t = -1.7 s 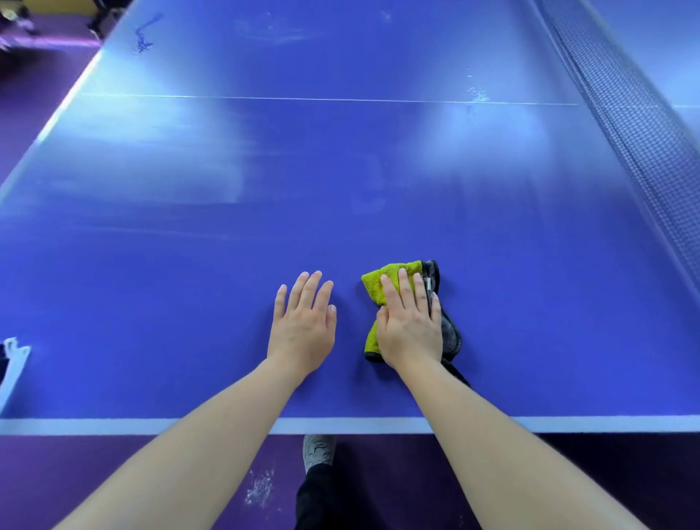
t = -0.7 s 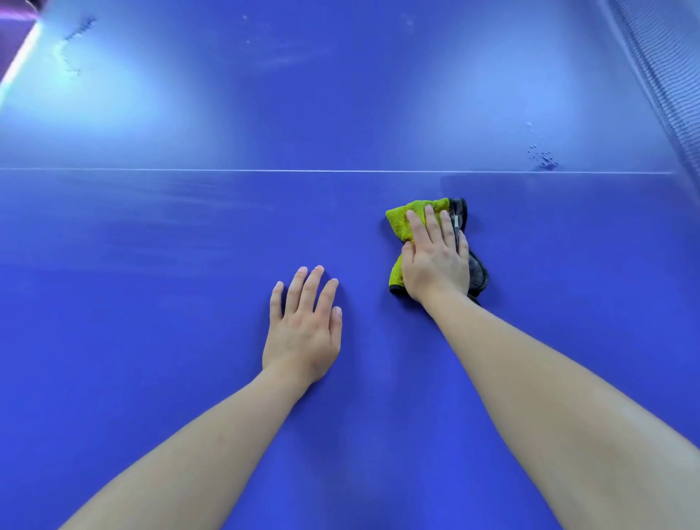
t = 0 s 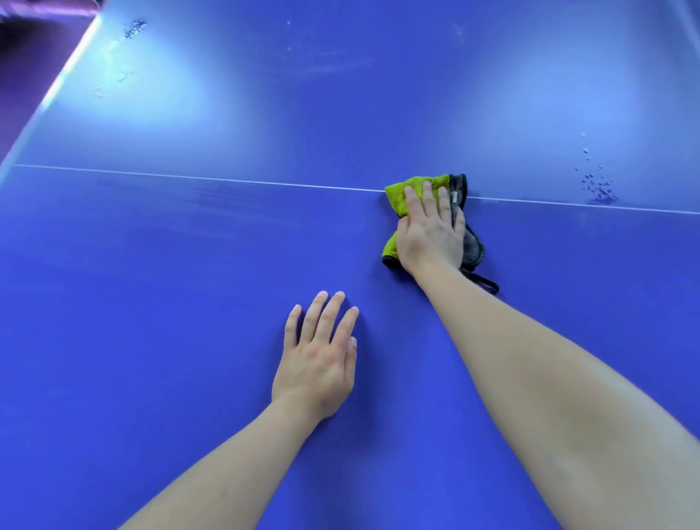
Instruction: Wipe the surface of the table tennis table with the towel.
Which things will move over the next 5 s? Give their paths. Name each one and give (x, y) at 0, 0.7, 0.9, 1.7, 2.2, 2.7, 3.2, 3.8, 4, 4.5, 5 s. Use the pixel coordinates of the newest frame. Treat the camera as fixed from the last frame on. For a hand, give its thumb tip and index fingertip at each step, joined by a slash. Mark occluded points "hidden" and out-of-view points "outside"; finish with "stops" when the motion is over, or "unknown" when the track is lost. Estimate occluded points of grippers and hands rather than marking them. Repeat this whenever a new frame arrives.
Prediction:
yellow-green and gray towel: (431, 226) (427, 312) (421, 394) outside outside outside (356, 362) (380, 238) (378, 230) (340, 255) (312, 411)
left hand: (347, 338)/(346, 311) (344, 335)/(345, 309) (335, 345)/(340, 321) outside outside outside/(195, 498) (230, 350)/(240, 318) (238, 345)/(244, 315) (238, 344)/(244, 315) (237, 343)/(245, 315) (195, 387)/(213, 350)
right hand: (411, 216)/(415, 186) (401, 307)/(404, 272) (394, 388)/(398, 346) outside outside outside/(306, 492) (332, 352)/(342, 311) (358, 230)/(364, 199) (356, 220)/(365, 191) (315, 248)/(323, 216) (284, 403)/(296, 361)

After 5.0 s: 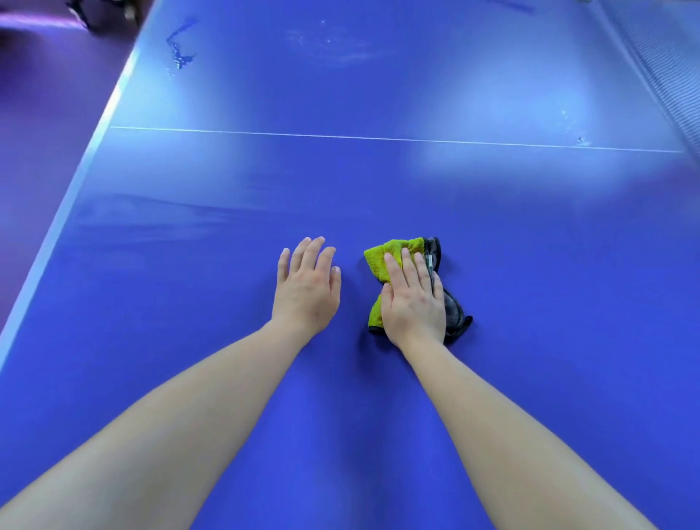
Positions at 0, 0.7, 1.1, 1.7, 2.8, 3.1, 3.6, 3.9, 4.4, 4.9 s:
yellow-green and gray towel: (412, 290) outside outside (365, 336) (363, 164) (331, 161) (331, 239) (328, 345) (316, 517) outside
left hand: (332, 268)/(326, 254) outside outside/(266, 487) (254, 321)/(253, 295) (255, 286)/(255, 264) (253, 285)/(255, 265) (255, 283)/(256, 263) (246, 316)/(252, 288) (185, 468)/(198, 416) outside/(123, 470)
right hand: (390, 286)/(393, 256) outside/(399, 492) outside/(355, 486) (343, 330)/(345, 294) (345, 157)/(349, 137) (313, 156)/(316, 135) (310, 237)/(312, 210) (302, 345)/(308, 310) (286, 519)/(292, 465) outside/(236, 489)

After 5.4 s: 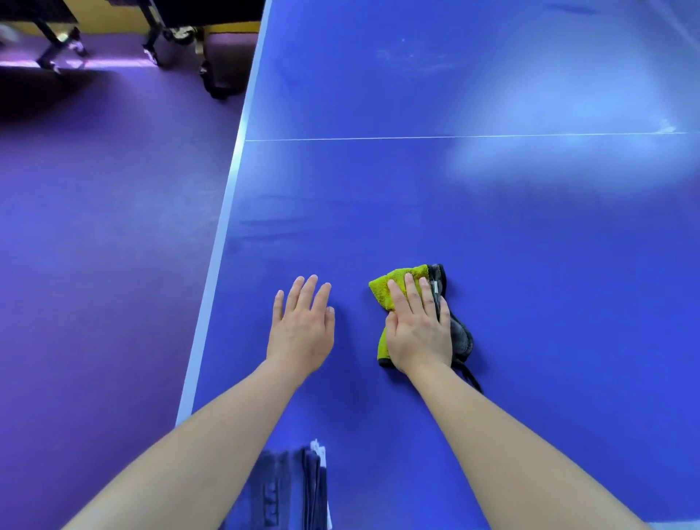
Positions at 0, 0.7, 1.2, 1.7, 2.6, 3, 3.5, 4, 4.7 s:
yellow-green and gray towel: (419, 316) (413, 192) (406, 161) (384, 185) (398, 427) (401, 477) (361, 405) (353, 292) (353, 175)
folded navy net with white trim: (273, 494) (273, 494) (273, 494) (273, 494) (273, 494) (273, 494) (257, 465) (280, 458) (280, 458)
left hand: (326, 308)/(323, 283) (330, 247)/(325, 230) (329, 247)/(325, 230) (326, 244)/(324, 229) (284, 358)/(285, 334) (260, 418)/(263, 381) (260, 369)/(263, 343) (265, 278)/(266, 256) (274, 262)/(273, 242)
right hand: (396, 312)/(394, 281) (396, 189)/(396, 167) (389, 156)/(392, 138) (368, 183)/(369, 162) (373, 430)/(373, 389) (372, 478)/(374, 431) (337, 400)/(336, 364) (334, 287)/(334, 261) (336, 170)/(336, 152)

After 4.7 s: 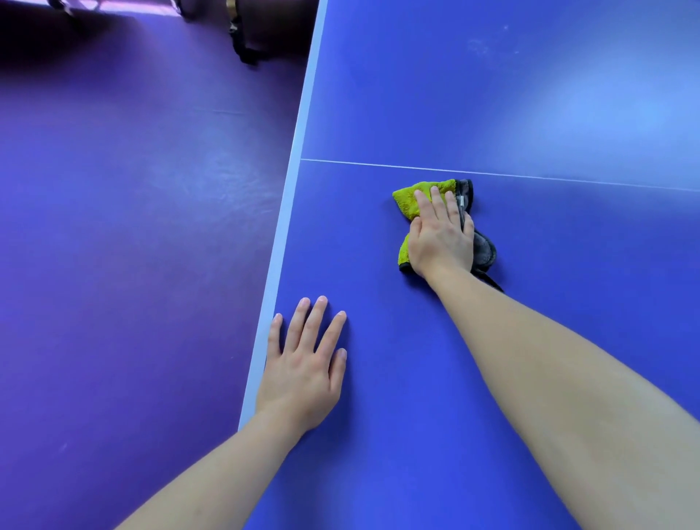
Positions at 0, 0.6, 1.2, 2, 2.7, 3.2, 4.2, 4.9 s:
yellow-green and gray towel: (442, 227) (397, 192) (387, 273) (375, 423) (375, 423) (375, 423) (375, 423) (378, 409)
left hand: (336, 350)/(333, 314) (336, 349)/(335, 315) (325, 345)/(325, 308) outside outside outside outside/(471, 529) (303, 449)/(310, 407)
right hand: (421, 218)/(422, 191) (376, 183)/(379, 157) (365, 272)/(367, 238) outside/(363, 494) outside outside outside/(595, 496) (338, 392)/(368, 344)

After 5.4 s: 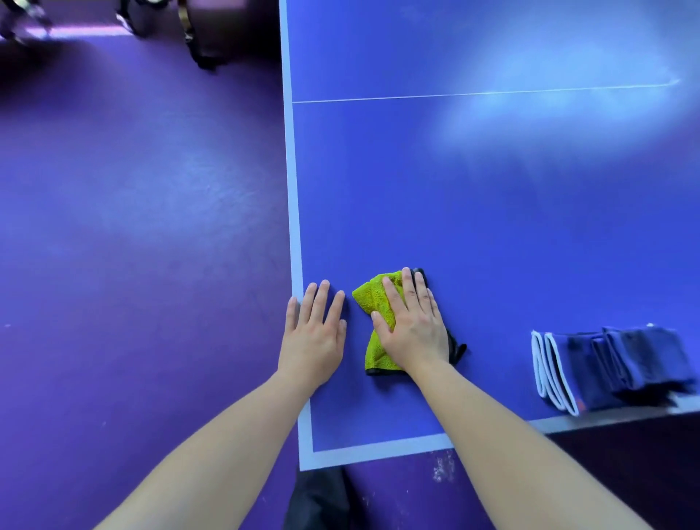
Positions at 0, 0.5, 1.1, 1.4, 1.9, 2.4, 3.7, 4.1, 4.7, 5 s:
yellow-green and gray towel: (401, 322) (418, 402) (378, 334) (364, 260) (353, 170) (343, 127) (317, 187) (325, 294) (340, 434) (348, 466)
left hand: (337, 322)/(333, 297) (322, 425)/(316, 392) (314, 340)/(308, 315) (308, 242)/(303, 226) (300, 167)/(294, 159) (297, 177)/(294, 162) (267, 223)/(270, 212) (273, 297)/(280, 281) (269, 433)/(284, 420) (261, 438)/(283, 416)
right hand: (377, 312)/(390, 278) (392, 397)/(408, 357) (354, 320)/(369, 293) (340, 240)/(354, 219) (332, 148)/(345, 134) (323, 106)/(335, 92) (291, 171)/(303, 152) (296, 282)/(308, 256) (308, 434)/(324, 399) (326, 492)/(319, 439)

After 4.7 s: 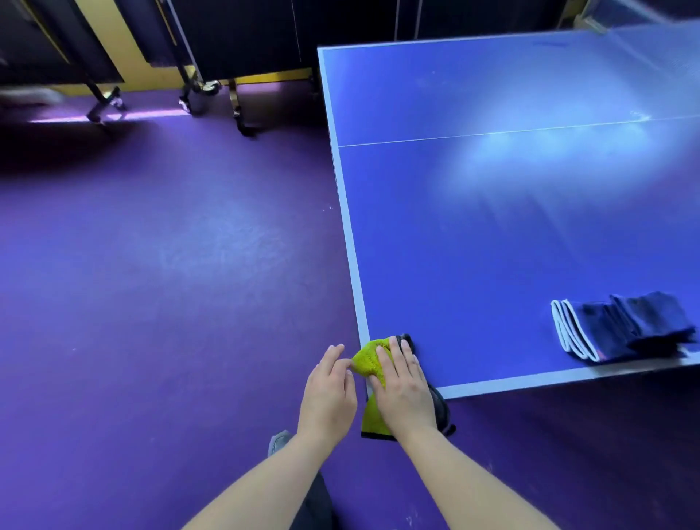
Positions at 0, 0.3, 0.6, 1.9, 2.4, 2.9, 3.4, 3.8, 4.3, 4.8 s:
yellow-green and gray towel: (397, 388) (406, 414) (392, 372) (319, 60) (300, 17) outside outside outside (363, 13) (344, 32)
left hand: (346, 369)/(355, 364) (347, 359)/(359, 350) (321, 300)/(335, 296) outside/(248, 1) outside outside outside outside outside (387, 4)/(389, 16)
right hand: (374, 378)/(382, 356) (391, 427)/(383, 383) (394, 354)/(380, 320) (319, 37)/(325, 25) outside outside outside outside (373, 3)/(384, 6) (346, 27)/(354, 33)

